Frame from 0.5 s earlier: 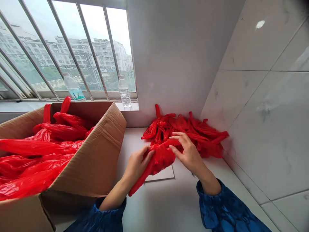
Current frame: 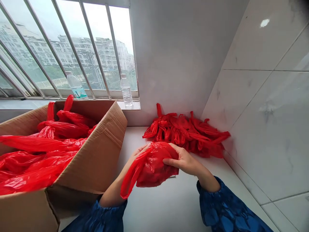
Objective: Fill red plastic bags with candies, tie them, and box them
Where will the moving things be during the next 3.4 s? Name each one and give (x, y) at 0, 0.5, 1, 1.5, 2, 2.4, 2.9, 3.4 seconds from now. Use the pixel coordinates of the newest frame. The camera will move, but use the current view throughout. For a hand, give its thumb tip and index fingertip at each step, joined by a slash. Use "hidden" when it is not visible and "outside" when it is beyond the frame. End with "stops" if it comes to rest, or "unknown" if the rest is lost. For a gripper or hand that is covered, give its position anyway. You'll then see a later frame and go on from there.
red plastic bag with candies: (154, 166) (156, 162) (159, 160) (161, 165) (160, 160) (160, 160) (159, 160) (161, 165)
left hand: (151, 145)/(155, 148) (157, 151)/(157, 158) (149, 148)/(149, 153) (157, 159)/(161, 154) (146, 148)/(147, 150) (149, 149)/(152, 149) (145, 149)/(145, 151) (141, 157)/(139, 150)
right hand: (163, 161)/(159, 146) (164, 155)/(164, 151) (171, 155)/(172, 157) (163, 158)/(166, 156) (177, 150)/(177, 153) (174, 151)/(172, 150) (168, 159)/(163, 153) (165, 180)/(163, 148)

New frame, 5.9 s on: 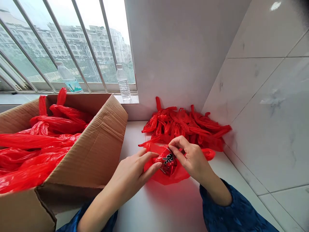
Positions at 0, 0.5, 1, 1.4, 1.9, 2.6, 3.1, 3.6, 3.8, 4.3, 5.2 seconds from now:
red plastic bag with candies: (169, 171) (171, 176) (171, 177) (170, 177) (171, 178) (163, 173) (163, 169) (168, 175) (168, 181) stops
red candy packet with black character: (167, 160) (165, 153) (164, 155) (165, 155) (169, 154) (177, 160) (174, 161) (168, 163) (167, 160) (171, 160) (166, 152)
left hand: (160, 164)/(157, 161) (167, 159)/(159, 170) (167, 164)/(163, 168) (167, 165)/(161, 169) (168, 165)/(161, 175) (149, 160)/(150, 146) (147, 178)/(147, 146) (152, 173)/(154, 162) (161, 164)/(153, 175) (165, 164)/(160, 177) (162, 155)/(159, 166)
right hand: (171, 147)/(170, 150) (171, 142)/(173, 150) (171, 141)/(173, 150) (170, 142)/(171, 148) (170, 142)/(174, 148) (177, 150)/(179, 154) (179, 158)/(178, 161) (175, 152)/(171, 153) (171, 149)/(169, 152) (168, 143)/(173, 153) (173, 147)/(163, 134)

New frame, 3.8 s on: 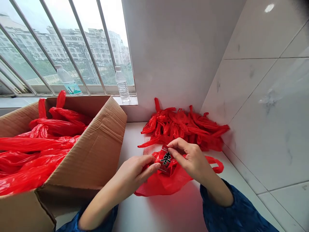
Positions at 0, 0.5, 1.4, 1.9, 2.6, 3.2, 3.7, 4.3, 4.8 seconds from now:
red plastic bag with candies: (167, 180) (167, 181) (167, 178) (166, 174) (166, 178) (164, 173) (161, 165) (165, 166) (166, 186)
red candy packet with black character: (165, 160) (169, 160) (164, 152) (162, 152) (165, 154) (169, 157) (170, 162) hidden hidden
left hand: (160, 164)/(152, 175) (163, 164)/(158, 178) (160, 156)/(158, 166) (149, 145)/(154, 159) (161, 157)/(153, 168) (153, 155)/(155, 156) (141, 159)/(139, 139) (125, 145)/(124, 152) (160, 142)/(175, 144)
right hand: (170, 150)/(167, 152) (167, 143)/(171, 153) (171, 147)/(161, 134) (168, 148)/(168, 148) (170, 141)/(174, 149) (171, 151)/(174, 154) (182, 149)/(182, 143) (209, 135)/(209, 142) (160, 171)/(163, 137)

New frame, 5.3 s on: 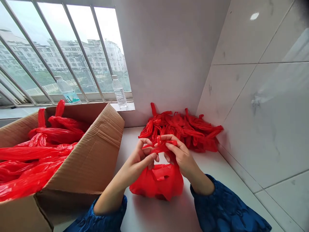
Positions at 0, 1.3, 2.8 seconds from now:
red plastic bag with candies: (157, 180) (152, 166) (148, 171)
left hand: (158, 154)/(154, 147) (137, 137)/(136, 135) (153, 153)/(153, 155)
right hand: (164, 143)/(160, 141) (183, 179)/(186, 182) (143, 195)/(141, 178)

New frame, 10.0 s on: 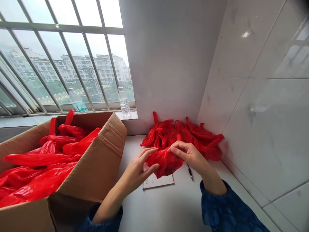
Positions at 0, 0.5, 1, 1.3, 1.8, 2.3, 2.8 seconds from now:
red plastic bag with candies: (164, 161) (158, 165) (155, 164) (158, 165) (157, 172) (159, 168) (158, 174)
left hand: (157, 163)/(159, 150) (152, 156)/(155, 159) (146, 151)/(151, 153) (152, 162)/(155, 158) (152, 168)/(158, 162) (145, 162)/(150, 154) (155, 166)/(158, 164)
right hand: (171, 149)/(169, 153) (166, 150)/(164, 147) (161, 163)/(159, 148) (167, 169)/(163, 157) (161, 166)/(159, 163) (176, 161)/(171, 160) (167, 164)/(166, 164)

